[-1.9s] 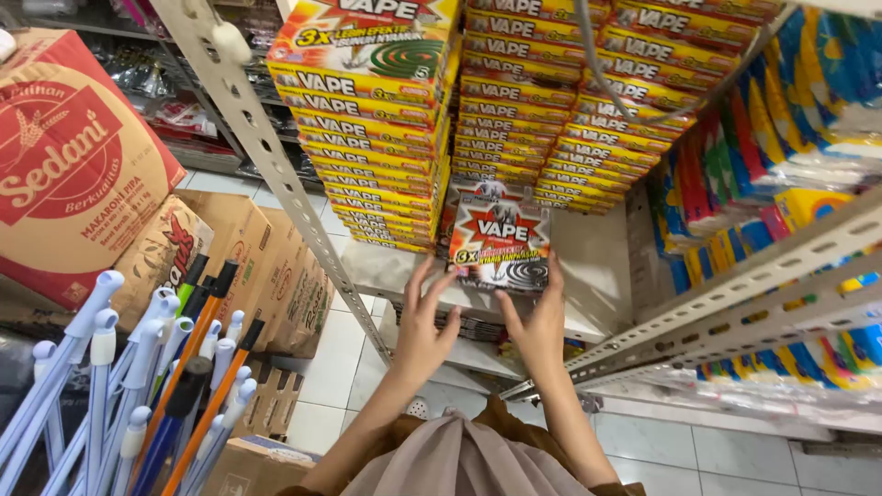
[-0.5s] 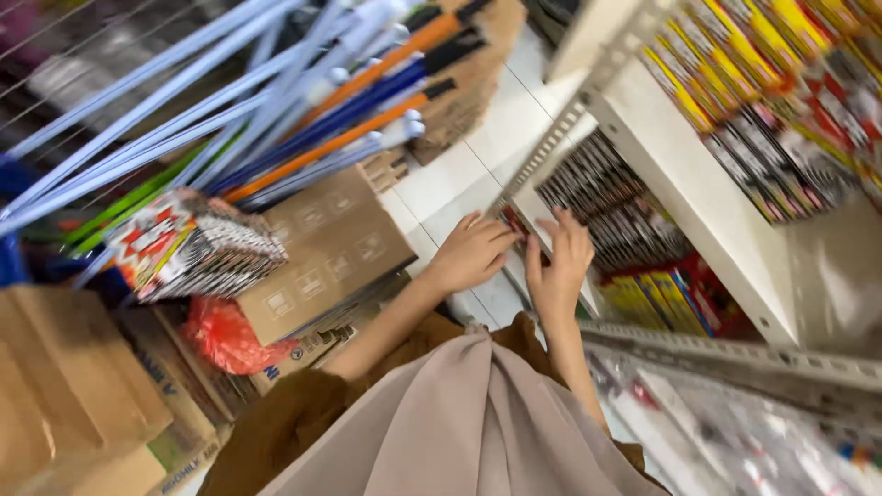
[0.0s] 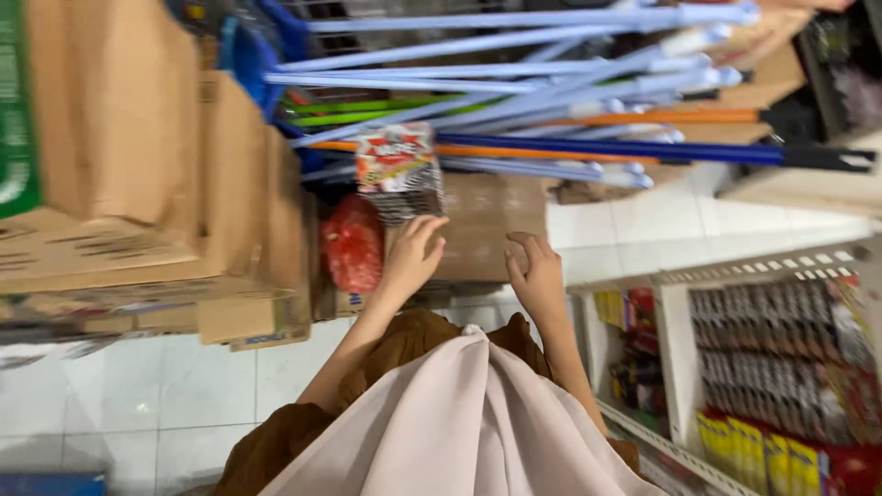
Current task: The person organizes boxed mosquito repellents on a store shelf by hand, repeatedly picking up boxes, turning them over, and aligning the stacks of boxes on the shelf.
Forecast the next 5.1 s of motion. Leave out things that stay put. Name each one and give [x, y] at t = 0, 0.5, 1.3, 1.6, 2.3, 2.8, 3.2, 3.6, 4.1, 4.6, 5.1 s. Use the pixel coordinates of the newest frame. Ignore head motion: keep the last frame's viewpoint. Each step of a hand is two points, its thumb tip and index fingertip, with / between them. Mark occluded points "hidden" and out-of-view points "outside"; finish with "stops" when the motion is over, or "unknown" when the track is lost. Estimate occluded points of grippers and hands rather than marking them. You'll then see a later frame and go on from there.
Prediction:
white and red VAPE mosquito coil box: [395, 157] [398, 166] [476, 225] [531, 280] [828, 437] outside outside outside outside stops
left hand: [439, 243]/[442, 221] [388, 206]/[371, 179] [426, 259]/[427, 217] [475, 295]/[483, 257] [721, 387]/[741, 351] [871, 449]/outside outside outside outside [766, 399]/[817, 383] [593, 322]/[616, 305]
right hand: [507, 254]/[510, 237] [429, 206]/[446, 184] [412, 265]/[423, 215] [552, 294]/[604, 264] [779, 485]/[858, 489] outside outside outside outside [814, 424]/[858, 422] [644, 319]/[656, 302]

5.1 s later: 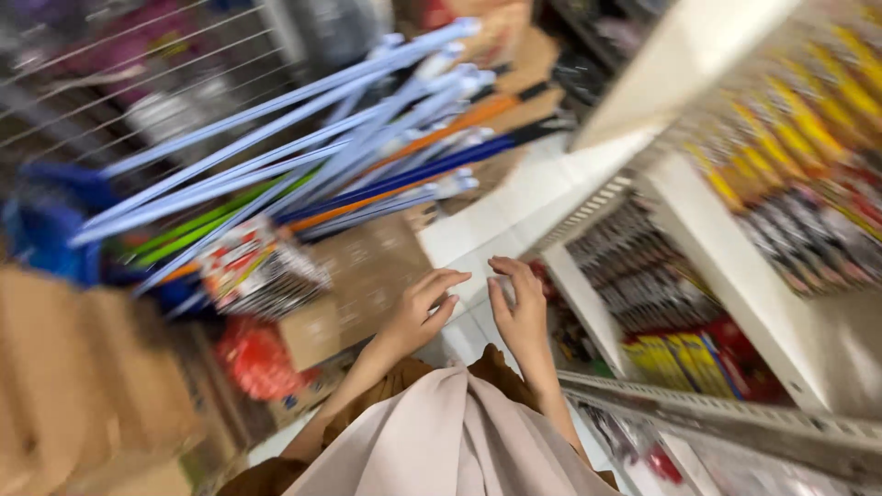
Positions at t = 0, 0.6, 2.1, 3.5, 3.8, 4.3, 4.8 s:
white and red VAPE mosquito coil box: [237, 262] [282, 241] [419, 287] [833, 236] [850, 202] [840, 207] [840, 207]
left hand: [453, 300]/[466, 277] [279, 287]/[252, 267] [379, 304]/[384, 282] [730, 249]/[760, 214] [741, 253]/[791, 207] [721, 264]/[747, 215] [537, 318]/[547, 306]
right hand: [492, 280]/[494, 262] [316, 268]/[322, 237] [368, 317]/[386, 269] [763, 287]/[875, 291] [794, 252]/outside [794, 261]/outside [588, 312]/[605, 294]

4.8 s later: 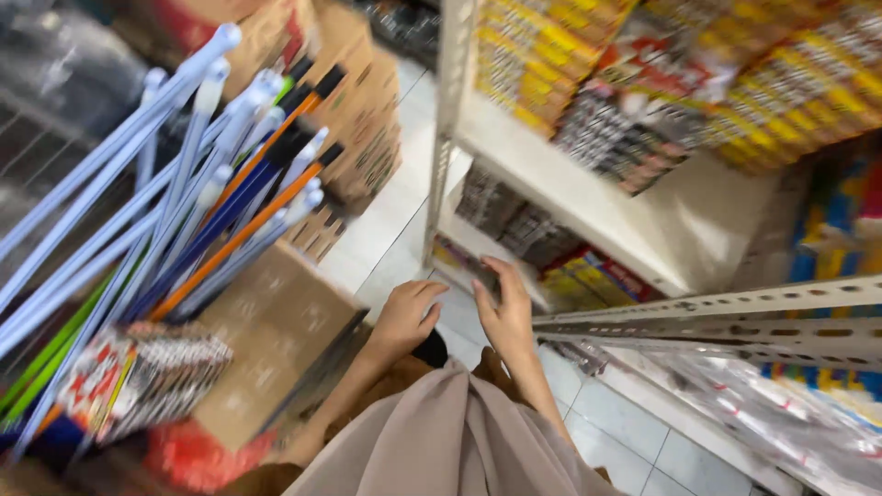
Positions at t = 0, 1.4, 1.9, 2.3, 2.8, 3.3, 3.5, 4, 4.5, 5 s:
white and red VAPE mosquito coil box: [99, 382] [170, 359] [192, 337] [306, 327] [461, 313] [601, 274] [642, 222] [729, 50] [702, 63] [680, 89]
left hand: [438, 305]/[444, 289] [198, 382]/[171, 385] [198, 366]/[196, 340] [283, 352]/[292, 324] [414, 310]/[429, 287] [522, 262]/[535, 236] [559, 225]/[571, 195] [615, 145]/[617, 92] [606, 191]/[615, 122] [530, 265]/[545, 220]
right hand: [477, 283]/[486, 258] [235, 343]/[241, 320] [161, 385]/[144, 349] [323, 321]/[343, 276] [514, 337]/[557, 303] [554, 332]/[657, 291] [585, 287]/[692, 252] [660, 149]/[734, 119] [666, 149]/[731, 125] [600, 245]/[625, 219]

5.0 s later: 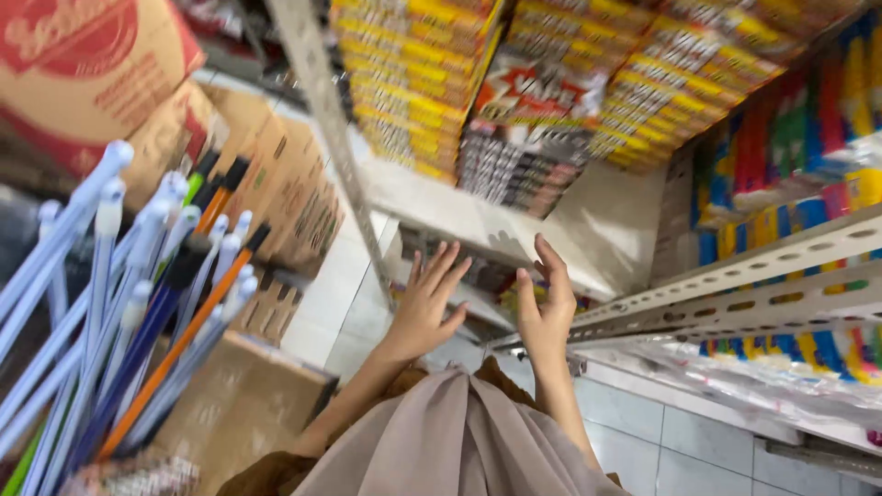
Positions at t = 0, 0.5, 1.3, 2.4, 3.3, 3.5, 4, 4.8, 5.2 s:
white and red VAPE mosquito coil box: outside outside outside outside [440, 452] [515, 426] [534, 387] [603, 135] [600, 107]
left hand: [467, 304]/[468, 258] [337, 439]/[331, 414] outside outside [400, 483]/[405, 421] [455, 457]/[462, 399] [476, 416]/[479, 358] [565, 232]/[564, 184] [562, 208]/[550, 151]
right hand: [524, 270]/[538, 241] [366, 397]/[356, 380] outside outside/[254, 471] [448, 466]/[482, 420] [438, 494]/[450, 440] [571, 459]/[610, 415] [593, 221]/[629, 208] [605, 191]/[648, 181]

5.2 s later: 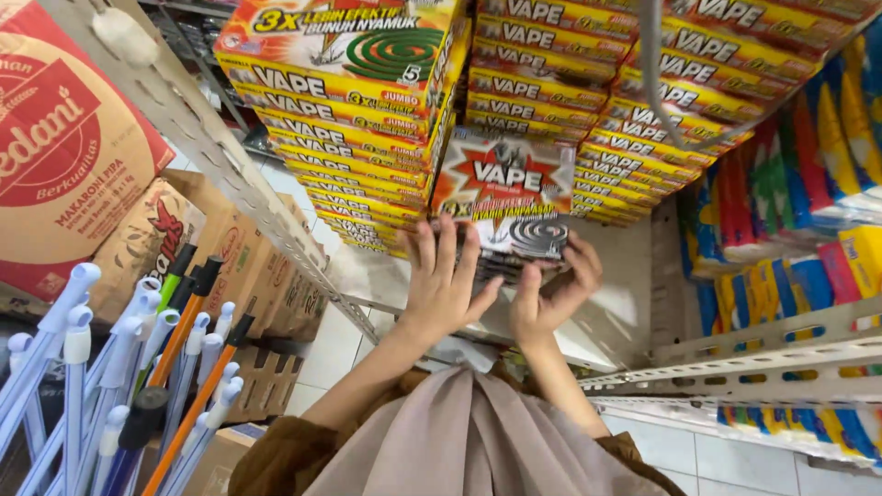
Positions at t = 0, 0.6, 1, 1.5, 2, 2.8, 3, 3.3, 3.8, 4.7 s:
left hand: [498, 281]/[469, 232] [500, 280]/[476, 237] [469, 369]/[455, 326] outside outside outside outside outside outside outside
right hand: [532, 267]/[573, 253] [531, 267]/[575, 243] [504, 349]/[541, 312] outside/[367, 469] outside outside outside outside outside outside

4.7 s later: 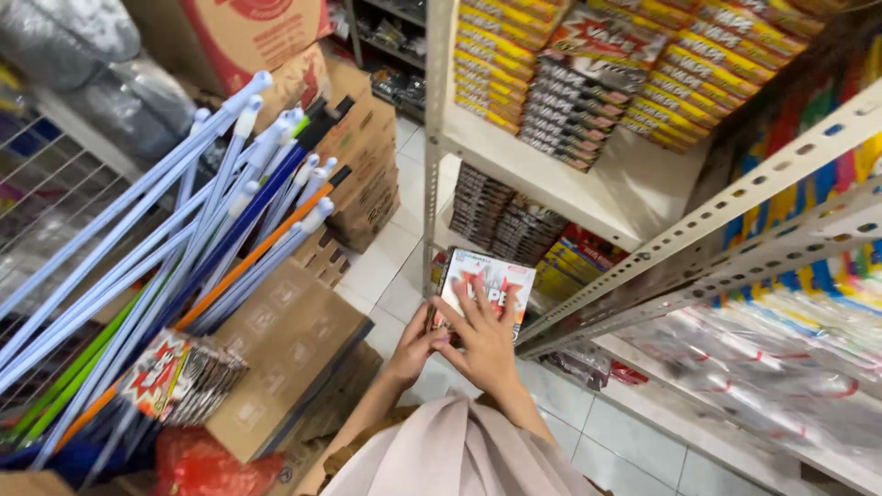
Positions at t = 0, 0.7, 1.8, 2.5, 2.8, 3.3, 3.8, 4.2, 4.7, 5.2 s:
white and red VAPE mosquito coil box: [485, 293] [576, 242] [606, 42] [592, 49] [592, 49] hidden hidden hidden hidden hidden
white and red VAPE mosquito coil box: [157, 372] [157, 372] [157, 372] [157, 372] [157, 372] [157, 372] [157, 372] [157, 372] [189, 383] [203, 385]
left hand: [439, 330]/[443, 300] [508, 271]/[516, 237] [567, 134]/[580, 68] [543, 190]/[547, 146] [532, 257]/[520, 220] [385, 402]/[383, 397] [310, 440]/[303, 434] [223, 470]/[219, 460] [227, 409]/[199, 401] [223, 424]/[219, 415]
right hand: [447, 339]/[453, 296] [570, 310]/[609, 277] [616, 84]/[653, 54] [568, 171]/[600, 139] [577, 169]/[608, 140] [614, 198]/[642, 186] [357, 347]/[345, 323] [270, 392]/[263, 372] [258, 381]/[262, 360] [263, 360]/[273, 358]

